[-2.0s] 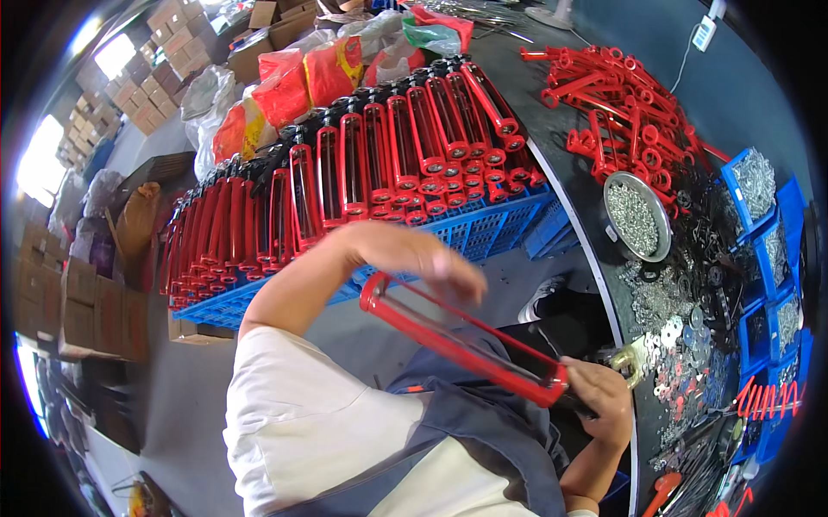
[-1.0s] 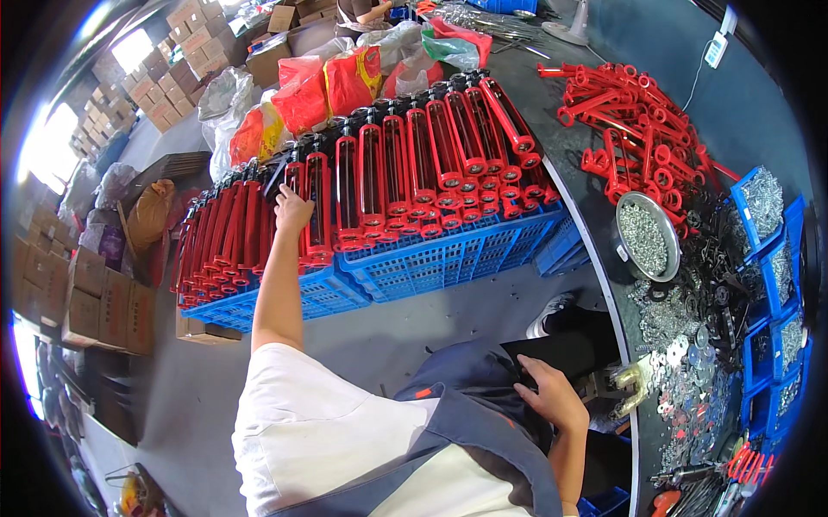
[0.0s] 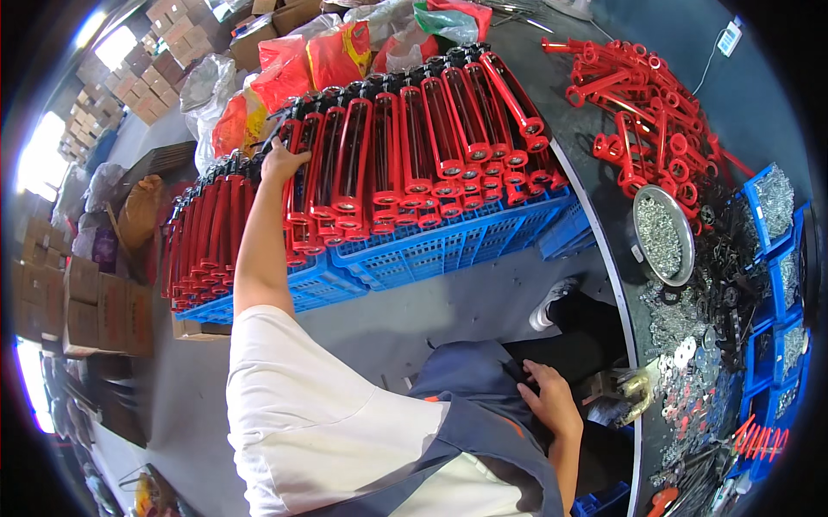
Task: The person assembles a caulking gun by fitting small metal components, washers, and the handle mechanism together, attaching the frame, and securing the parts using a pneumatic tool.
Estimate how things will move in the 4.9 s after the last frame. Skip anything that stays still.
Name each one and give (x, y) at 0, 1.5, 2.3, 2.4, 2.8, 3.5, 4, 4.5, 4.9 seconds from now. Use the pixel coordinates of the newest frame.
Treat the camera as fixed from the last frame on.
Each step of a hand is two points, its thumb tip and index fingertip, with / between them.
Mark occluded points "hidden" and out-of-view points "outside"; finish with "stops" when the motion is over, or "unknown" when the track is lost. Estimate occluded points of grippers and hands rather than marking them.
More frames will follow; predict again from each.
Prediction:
assembled red caulking gun: (283, 162) (289, 160) (293, 164) (293, 164) (291, 160) (286, 183) (286, 178) (295, 173) (281, 175)
left hand: (310, 155)/(272, 139) (317, 122)/(282, 117) (334, 133)/(290, 121) (333, 133)/(290, 120) (328, 129)/(286, 119) (314, 156)/(273, 140) (312, 147)/(272, 132) (318, 139)/(302, 136) (308, 140)/(269, 131)
right hand: (521, 389)/(527, 363) (518, 376)/(525, 354) stops

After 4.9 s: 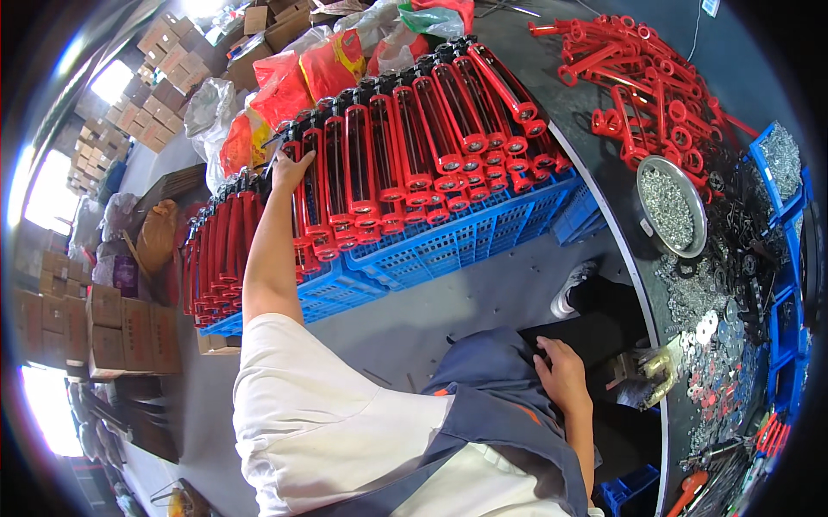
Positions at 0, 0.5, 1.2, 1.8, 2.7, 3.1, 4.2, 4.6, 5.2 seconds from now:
black trigger handle: hidden hidden hidden hidden (719, 194) (770, 237) (603, 331) (602, 329) (634, 374)
left hand: (314, 153)/(275, 147) (310, 154)/(284, 153) (286, 160)/(287, 148) (670, 182)/(678, 172) (701, 213)/(703, 197) (750, 257)/(755, 244) (619, 347)/(626, 317) (619, 343)/(630, 322) (658, 382)/(680, 358)
right hand: (538, 360)/(541, 341) (538, 359)/(542, 341) (535, 358)/(540, 341) (586, 402)/(588, 388) (618, 411)/(624, 399) (615, 425)/(618, 413) (705, 395)/(710, 394) (711, 389)/(717, 386) (713, 379)/(711, 373)

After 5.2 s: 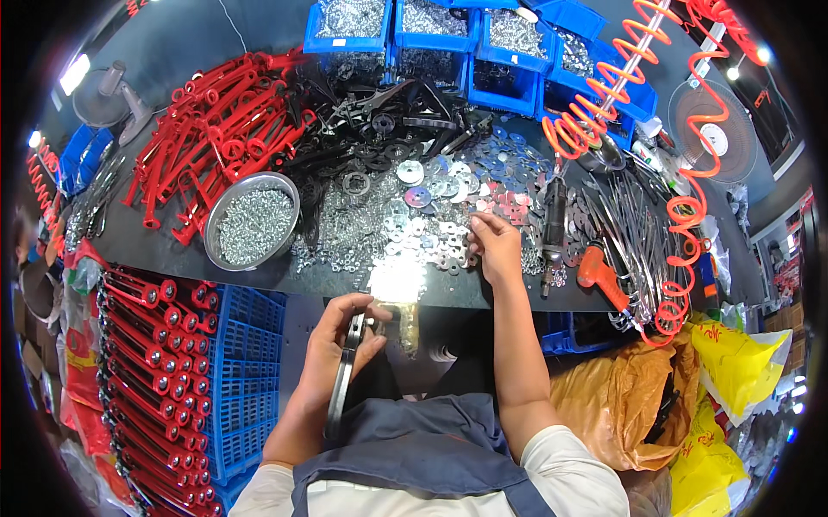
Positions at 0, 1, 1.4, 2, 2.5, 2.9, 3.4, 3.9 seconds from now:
black trigger handle: (345, 371) (403, 275) (401, 271) (412, 348) (403, 333) (372, 336) (356, 342) (387, 361)
small metal push plate: (474, 222) (446, 240) (412, 235) (418, 275) (424, 320) (386, 324) (369, 326) hidden
small metal spring: hidden hidden (442, 249) (448, 306) (429, 323) hidden hidden hidden
flat metal release lever: hidden hidden hidden hidden hidden hidden (489, 212) (405, 352)
left hand: (384, 336)/(372, 299) (449, 241)/(448, 239) (416, 233)/(409, 224) (400, 317)/(398, 291) (418, 340)/(412, 316) (379, 327)/(371, 318) (355, 329)/(348, 320) (392, 334)/(389, 327)
right hand: (474, 219)/(469, 217) (452, 237)/(443, 250) (435, 248)/(443, 241) (453, 315)/(449, 301) (434, 339)/(440, 333) (450, 287)/(452, 278) (491, 213)/(496, 214) (421, 358)/(416, 352)

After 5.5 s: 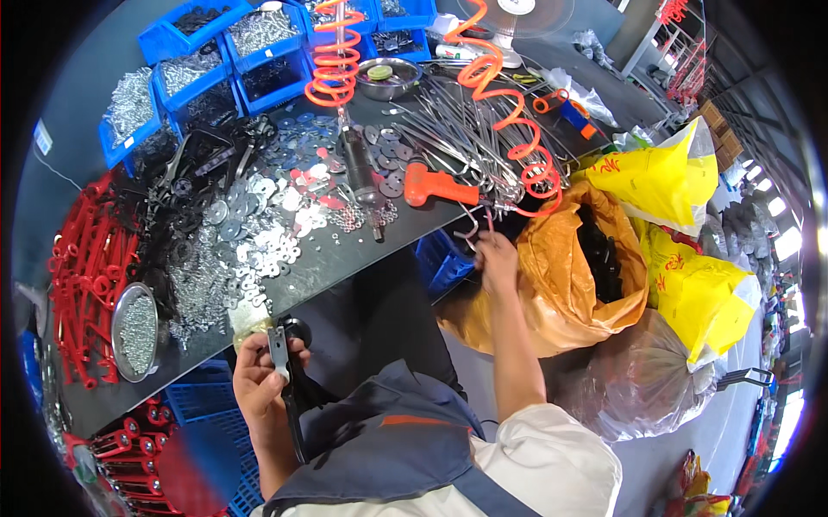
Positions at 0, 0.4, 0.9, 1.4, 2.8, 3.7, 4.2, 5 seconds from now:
black trigger handle: (291, 385) (277, 374) (221, 382) (222, 354) (238, 401) (278, 419) (281, 414) (238, 432)
flat metal release lever: (278, 352) (273, 343) (230, 368) hidden hidden hidden hidden hidden
hooked metal plunger rod: (490, 222) (454, 310) (312, 354) hidden (302, 384) (319, 393) (323, 387) (220, 384)
left hand: (274, 372)/(265, 334) (277, 359)/(258, 327) (241, 378)/(205, 362) (241, 379)/(223, 344) (265, 377)/(254, 356) (303, 394)/(294, 388) (299, 387)/(294, 380) (246, 397)/(226, 371)
right hand: (483, 250)/(481, 242) (444, 309)/(432, 305) (328, 359)/(285, 359) (245, 366)/(237, 346) (275, 336)/(261, 343) (269, 325)/(262, 319) (224, 347)/(210, 337) (311, 273)/(307, 263)

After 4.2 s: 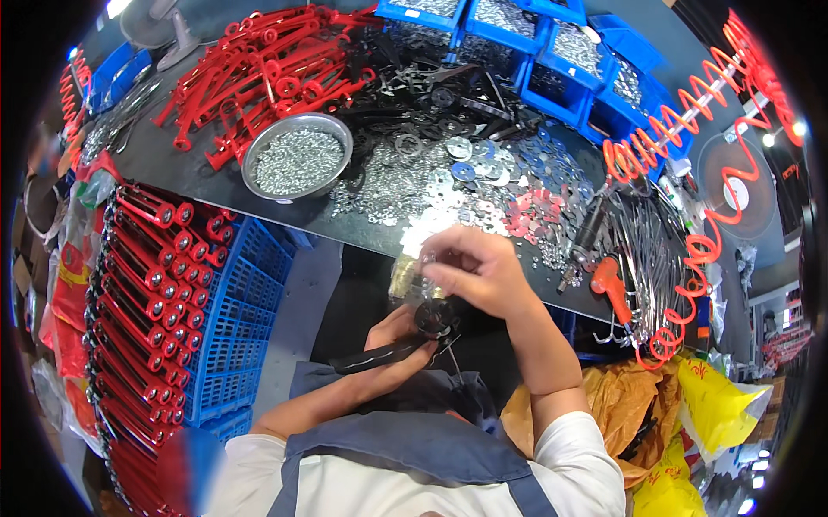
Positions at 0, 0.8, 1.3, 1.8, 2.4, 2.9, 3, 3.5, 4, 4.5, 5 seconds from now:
black trigger handle: (391, 349) (391, 341) (414, 327) (416, 324) (417, 329) (424, 320) (422, 321) (419, 323) stops
hooked metal plunger rod: (454, 362) (394, 290) hidden hidden hidden hidden hidden hidden hidden hidden hidden
black plastic ring: hidden hidden hidden (443, 152) (473, 185) (426, 283) (424, 286) (420, 288) (419, 286) stops
left hand: (433, 345)/(433, 335) (401, 319)/(421, 290) (440, 324)/(434, 287) (444, 324)/(440, 286) (415, 330)/(433, 286) (417, 307)/(415, 284) (418, 308)/(417, 289) (411, 308)/(409, 298) (424, 302)/(408, 274) (421, 293)/(403, 267) (415, 290)/(394, 243)
right hand: (428, 267)/(425, 247) (509, 271)/(507, 260) (407, 161)/(407, 140) (448, 164)/(438, 147) (486, 188)/(475, 181) (438, 289)/(443, 291) (438, 290)/(439, 293) (434, 282)/(446, 283) (435, 276)/(447, 282) (434, 275)/(444, 276) (499, 181)/(496, 165)

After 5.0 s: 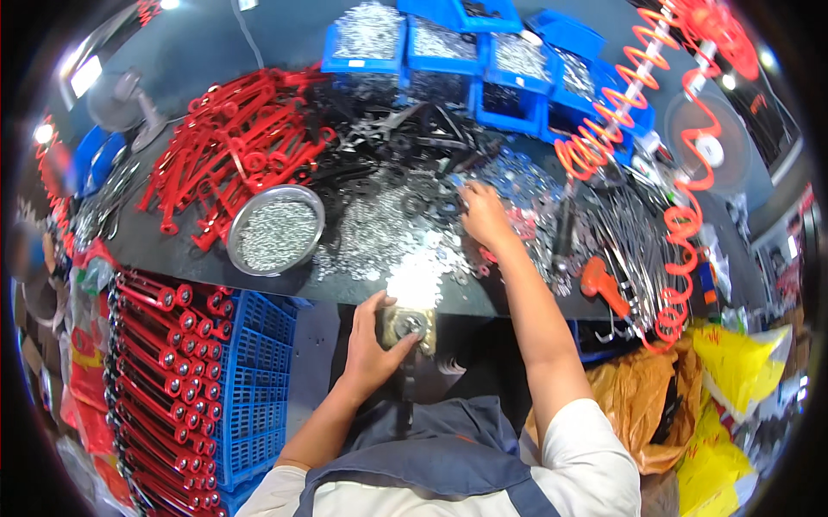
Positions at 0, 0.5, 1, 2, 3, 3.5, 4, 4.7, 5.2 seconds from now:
round metal disc: hidden (483, 218) (491, 216) (453, 325) (425, 328) (412, 330) stops
red caulking gun frame: (233, 209) (227, 207) (210, 218) (384, 274) (359, 348) (357, 304) (333, 264) (360, 279) (360, 279)
orange pneumatic driver: (602, 284) (602, 284) (602, 284) (602, 284) (602, 284) (602, 284) (602, 284) (638, 286) (552, 373)
left hand: (408, 335)/(378, 295) (224, 216)/(212, 213) (193, 217)/(200, 219) (408, 347)/(406, 304) (406, 364)/(408, 339) (406, 355)/(401, 344) (370, 345)/(369, 321) (268, 210)/(271, 214) (259, 233)/(267, 227)
right hand: (471, 209)/(465, 195) (489, 216)/(487, 203) (490, 218)/(487, 222) (468, 326)/(455, 336) (423, 333)/(439, 332) (414, 335)/(425, 328) (524, 310)/(530, 293) (631, 291)/(629, 277) (565, 384)/(524, 365)

